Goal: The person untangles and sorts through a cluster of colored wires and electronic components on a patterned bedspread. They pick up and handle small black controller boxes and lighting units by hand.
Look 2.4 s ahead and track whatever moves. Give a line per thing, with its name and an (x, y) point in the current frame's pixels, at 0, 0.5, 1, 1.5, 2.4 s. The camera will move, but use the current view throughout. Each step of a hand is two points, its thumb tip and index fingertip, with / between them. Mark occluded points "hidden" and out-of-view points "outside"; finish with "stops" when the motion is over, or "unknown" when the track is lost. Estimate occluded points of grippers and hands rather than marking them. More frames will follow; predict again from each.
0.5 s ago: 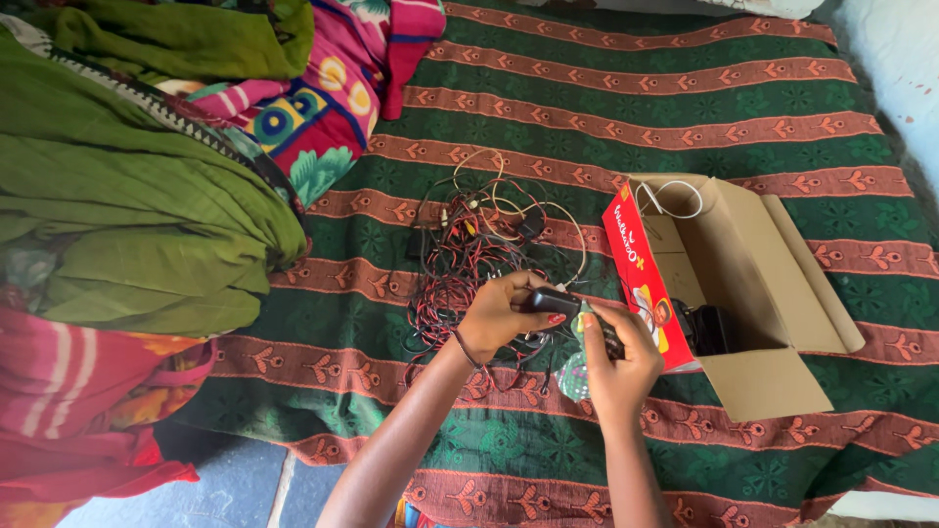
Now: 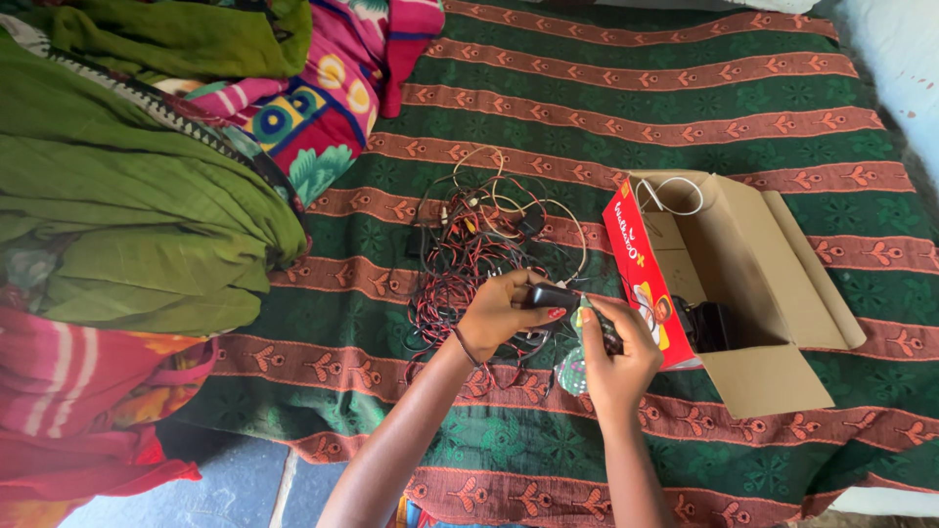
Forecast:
left hand: (548, 320)/(552, 292) (550, 311)/(551, 289) (546, 297)/(551, 286) stops
right hand: (588, 313)/(594, 302) (584, 311)/(589, 298) (585, 308)/(592, 296) (568, 312)/(573, 297) (584, 308)/(589, 295)

